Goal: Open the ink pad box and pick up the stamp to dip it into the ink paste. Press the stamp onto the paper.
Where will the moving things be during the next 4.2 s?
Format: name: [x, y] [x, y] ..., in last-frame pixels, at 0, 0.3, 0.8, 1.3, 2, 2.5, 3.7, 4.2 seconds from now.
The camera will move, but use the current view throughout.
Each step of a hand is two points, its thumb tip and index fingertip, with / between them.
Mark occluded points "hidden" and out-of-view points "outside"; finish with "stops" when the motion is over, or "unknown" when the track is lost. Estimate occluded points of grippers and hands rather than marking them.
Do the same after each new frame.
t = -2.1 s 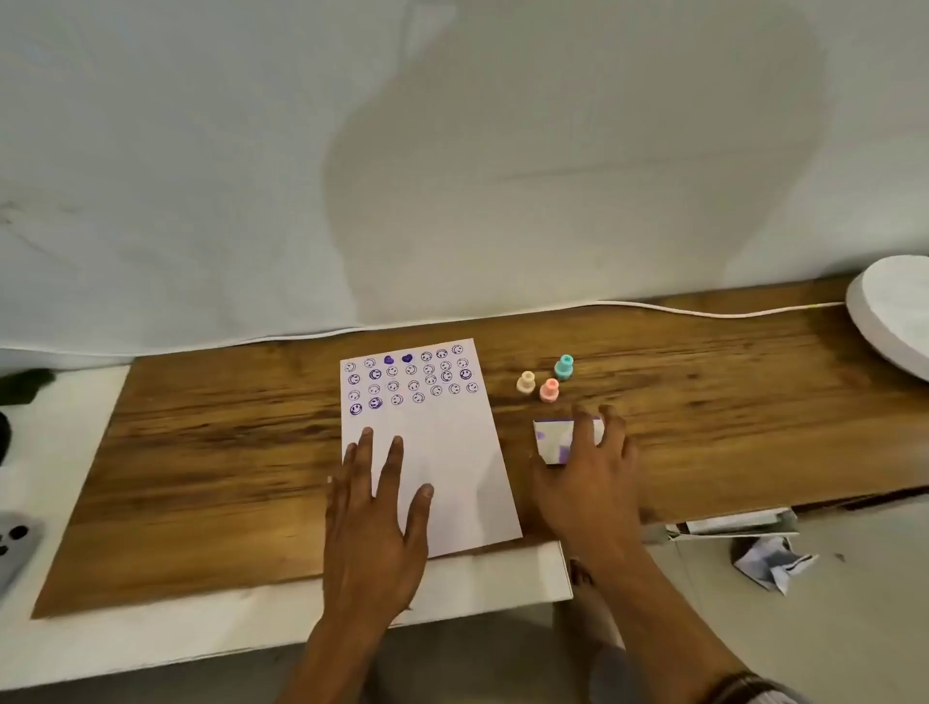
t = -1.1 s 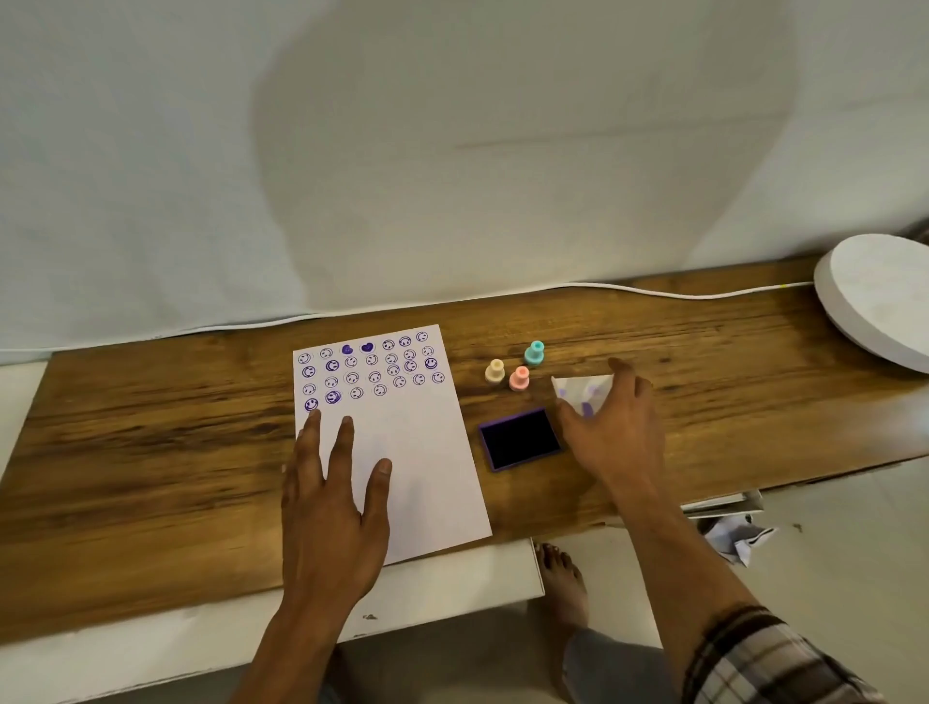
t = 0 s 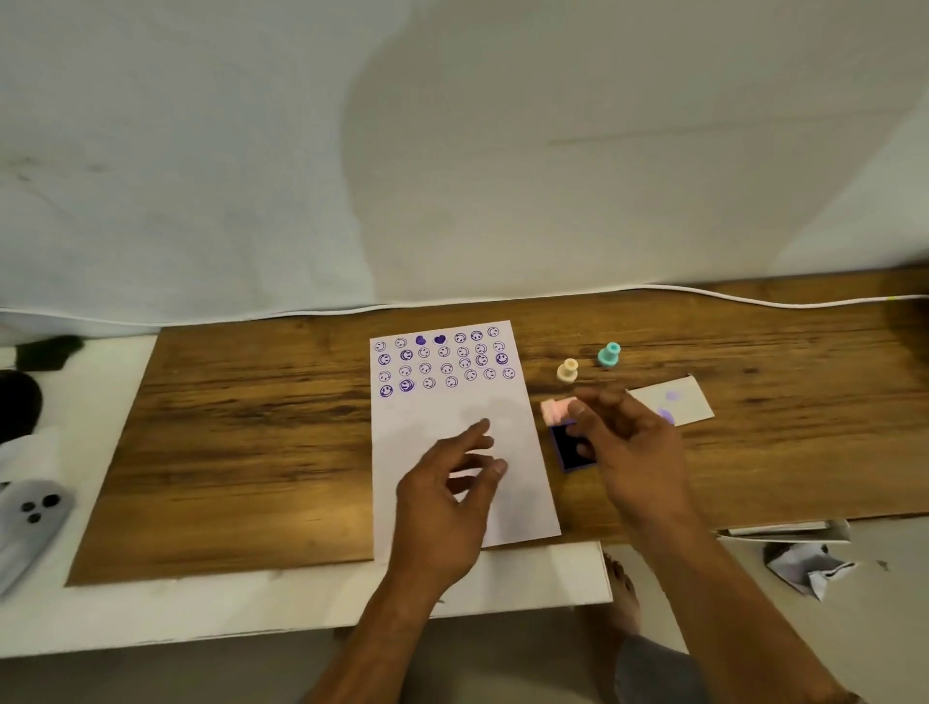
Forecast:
small pink stamp: [559, 411] [517, 450] [513, 446] [550, 418] [571, 439] [569, 439] [380, 406] [379, 407]
small pink stamp cap: [546, 414] [507, 455] [499, 450] [474, 438] [449, 431] [460, 451] [392, 473] [398, 474]
left hand: [506, 466]/[493, 425] [514, 471]/[503, 437] [503, 464]/[496, 436] [473, 448]/[473, 432] [452, 445]/[445, 426] [461, 460]/[453, 441] [389, 490]/[379, 458] [394, 493]/[381, 457]
right hand: [570, 414]/[573, 402] [532, 446]/[532, 430] [521, 454]/[521, 431] [553, 426]/[557, 398] [572, 467]/[577, 429] [574, 465]/[577, 429] [388, 401]/[381, 389] [392, 412]/[383, 400]

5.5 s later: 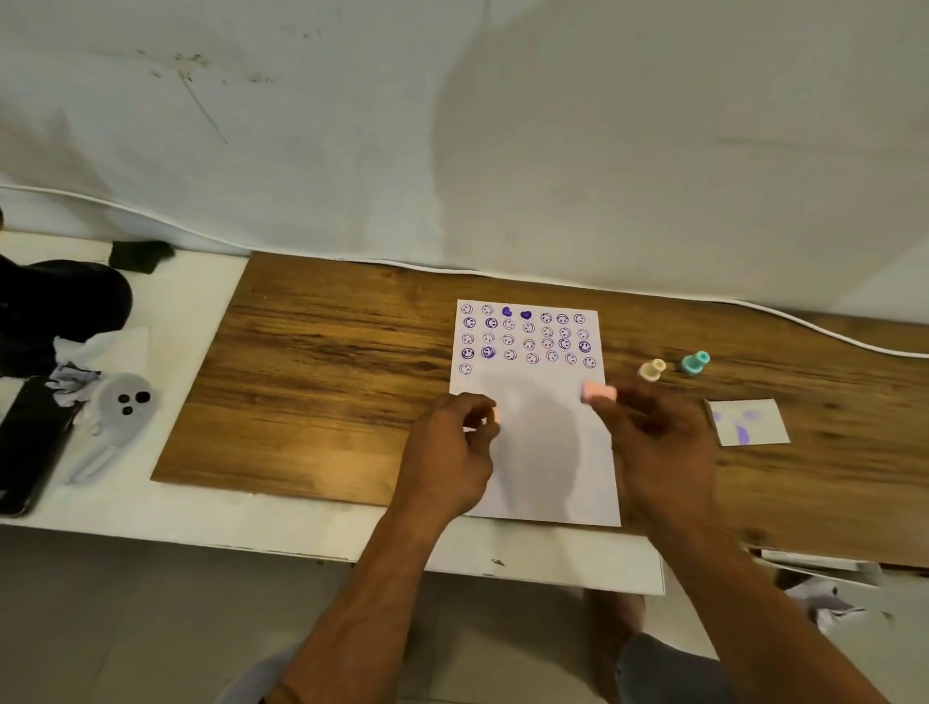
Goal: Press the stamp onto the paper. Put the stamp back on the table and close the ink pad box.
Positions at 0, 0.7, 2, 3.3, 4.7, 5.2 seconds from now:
white ink-stained ink pad lid: [749, 421] [749, 421] [749, 421] [670, 433] [652, 457] [669, 444]
purple ink pad base: [666, 438] [666, 438] [666, 438] [666, 438] [636, 436] [654, 418]
small pink stamp: [598, 393] [604, 435] [648, 389] stops
small pink stamp cap: [496, 415] [577, 433] hidden hidden hidden hidden
left hand: [492, 426]/[491, 401] [573, 447]/[578, 422] [561, 430]/[560, 405] [545, 420]/[546, 397] [617, 502]/[604, 429] [610, 482]/[590, 408]
right hand: [598, 391]/[611, 383] [611, 448]/[616, 422] [651, 388]/[661, 377] [626, 426]/[705, 405] [582, 458]/[650, 416] [650, 430]/[645, 434]

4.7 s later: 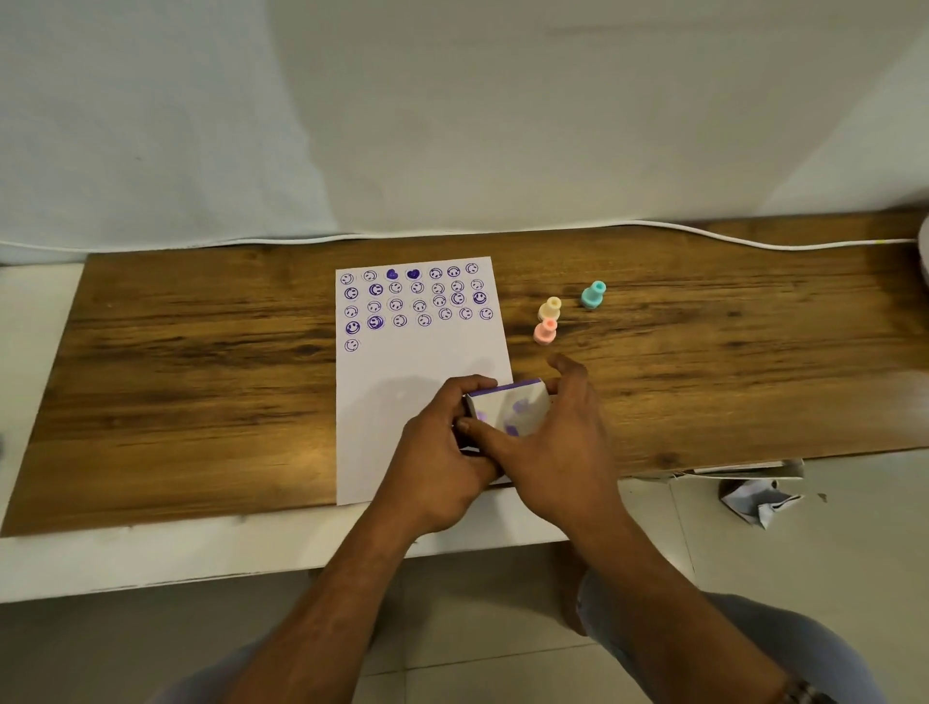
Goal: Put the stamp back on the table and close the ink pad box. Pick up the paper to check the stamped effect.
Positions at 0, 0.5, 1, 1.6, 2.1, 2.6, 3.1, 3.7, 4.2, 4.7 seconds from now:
white ink-stained ink pad lid: [511, 411] [519, 395] [599, 379] stops
purple ink pad base: [504, 389] [516, 366] [595, 356] stops
white paper with purple stamp marks: [427, 375] [427, 375] [427, 375] [424, 372] [422, 372] [425, 333] [426, 343] [426, 342] [425, 342] [428, 350]
left hand: [511, 458]/[491, 384] [501, 439]/[473, 364] [415, 402]/[392, 367] [413, 410]/[349, 372] [362, 379]/[350, 379] [346, 377]/[345, 367] [350, 381]/[347, 375] stops
right hand: [467, 420]/[541, 361] [537, 376]/[537, 381] [619, 358]/[637, 359] [468, 426]/[476, 388] [464, 431]/[473, 391] [498, 372]/[517, 344] [507, 365]/[516, 362] stops

